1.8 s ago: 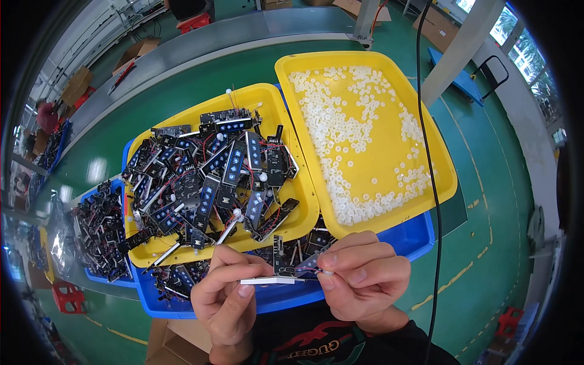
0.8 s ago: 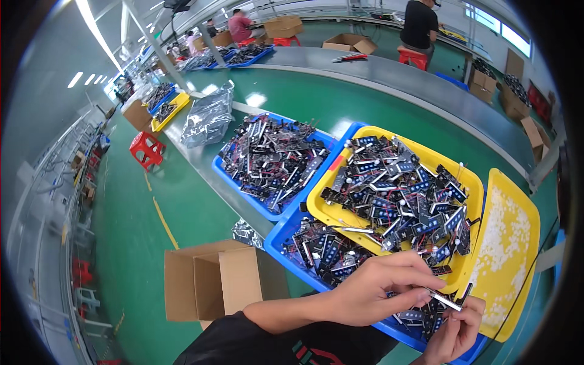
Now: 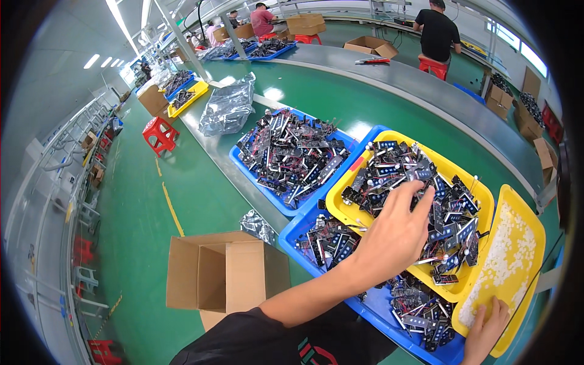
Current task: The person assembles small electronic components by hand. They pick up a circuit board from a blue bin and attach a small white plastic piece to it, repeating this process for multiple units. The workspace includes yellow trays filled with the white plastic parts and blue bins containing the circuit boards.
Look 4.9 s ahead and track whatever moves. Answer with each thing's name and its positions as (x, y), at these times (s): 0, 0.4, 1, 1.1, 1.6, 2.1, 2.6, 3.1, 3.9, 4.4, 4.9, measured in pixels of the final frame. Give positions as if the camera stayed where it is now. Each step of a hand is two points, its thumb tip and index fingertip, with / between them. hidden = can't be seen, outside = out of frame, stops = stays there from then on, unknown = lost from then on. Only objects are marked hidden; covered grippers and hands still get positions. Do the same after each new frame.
black circuit board with display and wires: hidden hidden hidden hidden hidden hidden (412, 266) (414, 267) (421, 283) (421, 296) (434, 292)
small white plastic cap: hidden hidden hidden hidden hidden hidden hidden hidden hidden (450, 311) (438, 312)
left hand: (421, 220)/(431, 190) (407, 304)/(411, 297) (402, 313)/(414, 300) (400, 308)/(409, 299) (386, 299)/(390, 291) (411, 280)/(414, 272) (401, 246)/(406, 221) (403, 250)/(413, 236) (423, 295)/(426, 269) (417, 320)/(433, 267) (436, 307)/(452, 273)
right hand: (483, 304)/(494, 296) (479, 312)/(485, 304) (480, 311)/(486, 306) (482, 311)/(488, 304) (489, 313)/(493, 306) (493, 315)/(496, 307) (498, 314)/(504, 303) (457, 316)/(470, 307) (426, 316)/(439, 309) (442, 314)/(454, 304) (434, 317)/(444, 307)

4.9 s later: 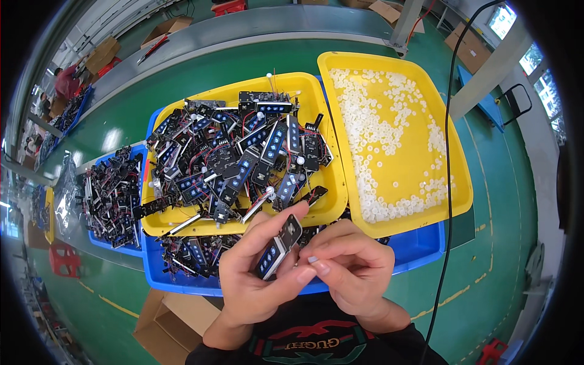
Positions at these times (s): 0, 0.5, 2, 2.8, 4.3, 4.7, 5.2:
black circuit board with display and wires: (278, 247) (268, 255) (284, 270) hidden hidden hidden hidden
black circuit board with display and wires: hidden hidden hidden hidden (291, 250) (299, 255) (282, 277)
left hand: (297, 262)/(292, 205) (292, 261)/(277, 227) (312, 289)/(312, 232) (274, 235)/(277, 214) (254, 263)/(277, 262) (280, 286)/(272, 263) (258, 285)/(245, 263)
right hand: (313, 265)/(314, 251) (306, 269)/(313, 250) (336, 275)/(348, 271) (375, 147)/(377, 121) (408, 176)/(410, 170) (363, 241)/(364, 229) (320, 264)/(320, 248)

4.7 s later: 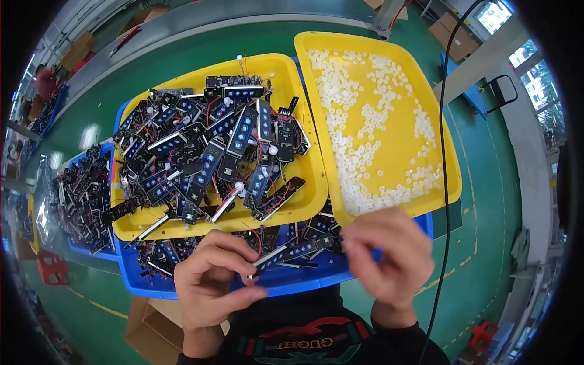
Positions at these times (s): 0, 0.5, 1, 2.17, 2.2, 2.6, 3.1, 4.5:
black circuit board with display and wires: (278, 255) (261, 283) (267, 305) (280, 313) (279, 313) (105, 178) hidden hidden
small white plastic cap: hidden (306, 256) (292, 280) hidden hidden hidden hidden hidden
left hand: (261, 291)/(249, 267) (236, 293)/(220, 270) (222, 286)/(250, 271) (241, 301)/(268, 285) (244, 303)/(268, 285) (104, 202)/(97, 181) (158, 195)/(163, 171) (269, 270)/(267, 249)
right hand: (349, 237)/(351, 226) (303, 265)/(301, 249) (294, 281)/(288, 266) (304, 297)/(318, 288) (305, 294)/(318, 285) (364, 186)/(369, 164) (365, 184)/(366, 158) (313, 269)/(310, 259)

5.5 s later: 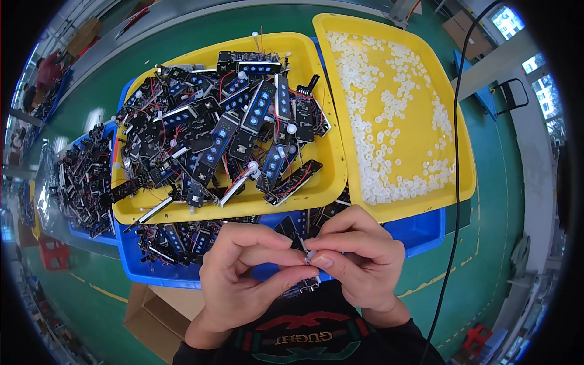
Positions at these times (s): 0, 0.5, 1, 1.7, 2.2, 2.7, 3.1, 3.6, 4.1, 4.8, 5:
black circuit board with display and wires: (299, 285) (307, 287) (278, 285) (217, 276) (179, 90) (190, 105) stops
small white plastic cap: (311, 256) (311, 262) (300, 276) hidden hidden hidden hidden hidden hidden hidden hidden
black circuit board with display and wires: hidden hidden hidden hidden hidden hidden (323, 234) (279, 242) (283, 249) (252, 245) (247, 254)
left hand: (306, 273)/(277, 240) (309, 273)/(282, 246) (297, 275)/(273, 243) (174, 312)/(129, 287) (173, 81)/(165, 49) (298, 247)/(304, 222) (305, 252)/(309, 230) (283, 265)/(279, 226) (286, 260)/(286, 233) (284, 262)/(251, 228) (285, 271)/(234, 235)
right hand: (310, 258)/(308, 242) (309, 272)/(308, 251) (299, 286)/(298, 265) (384, 185)/(402, 150) (387, 178)/(389, 164) (380, 181)/(383, 167) (377, 180)/(378, 161) (364, 189)/(369, 168) (370, 176)/(376, 172) (345, 251)/(343, 228) (329, 255)/(326, 238)

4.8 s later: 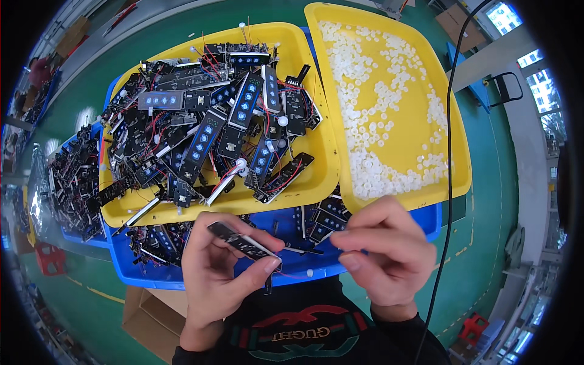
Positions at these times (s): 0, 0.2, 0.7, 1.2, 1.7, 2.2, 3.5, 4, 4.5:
black circuit board with display and wires: (245, 245) (239, 255) (238, 268) (243, 259) (243, 259) (244, 257) (246, 266) (268, 126) (302, 122)
small white plastic cap: hidden (327, 247) (313, 252) (325, 255) (317, 268) (314, 271) (323, 259) hidden hidden
left hand: (278, 262)/(243, 227) (280, 271)/(226, 235) (286, 275)/(233, 246) (287, 271)/(241, 244) (287, 271)/(241, 242) (280, 277)/(239, 239) (291, 288)/(252, 248) (278, 146)/(262, 125) (260, 267)/(272, 259)
right hand: (342, 249)/(339, 227) (325, 254)/(322, 236) (313, 257)/(322, 237) (324, 261)/(338, 244) (312, 275)/(326, 262) (305, 282)/(319, 268) (319, 269)/(332, 261) (396, 160)/(409, 139) (370, 175)/(374, 142)

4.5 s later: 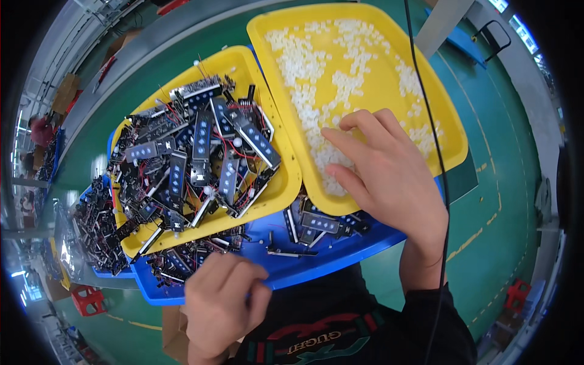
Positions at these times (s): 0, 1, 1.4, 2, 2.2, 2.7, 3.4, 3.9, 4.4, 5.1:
black circuit board with display and wires: (290, 253) (287, 262) (285, 273) (282, 253) (285, 267) (290, 254) (296, 256) (302, 261) (310, 258) (196, 228)
small white plastic cap: hidden (363, 144) hidden hidden hidden (299, 253) (296, 275) (306, 291) (321, 273) hidden
left hand: (251, 277)/(257, 268) (266, 266)/(268, 255) (267, 266)/(268, 252) (273, 274)/(268, 261) (281, 280)/(269, 267) (286, 277)/(275, 264) (294, 280)/(284, 269) (298, 284)/(286, 272) (303, 289)/(287, 268) (213, 267)/(164, 270)
right hand: (343, 169)/(337, 134) (376, 148)/(372, 138) (386, 149)/(384, 140) (306, 262)/(306, 248) (296, 262)/(294, 251) (299, 263)/(297, 245) (295, 282)/(289, 266) (297, 290)/(301, 276) (304, 281)/(310, 263) (385, 163)/(392, 139)

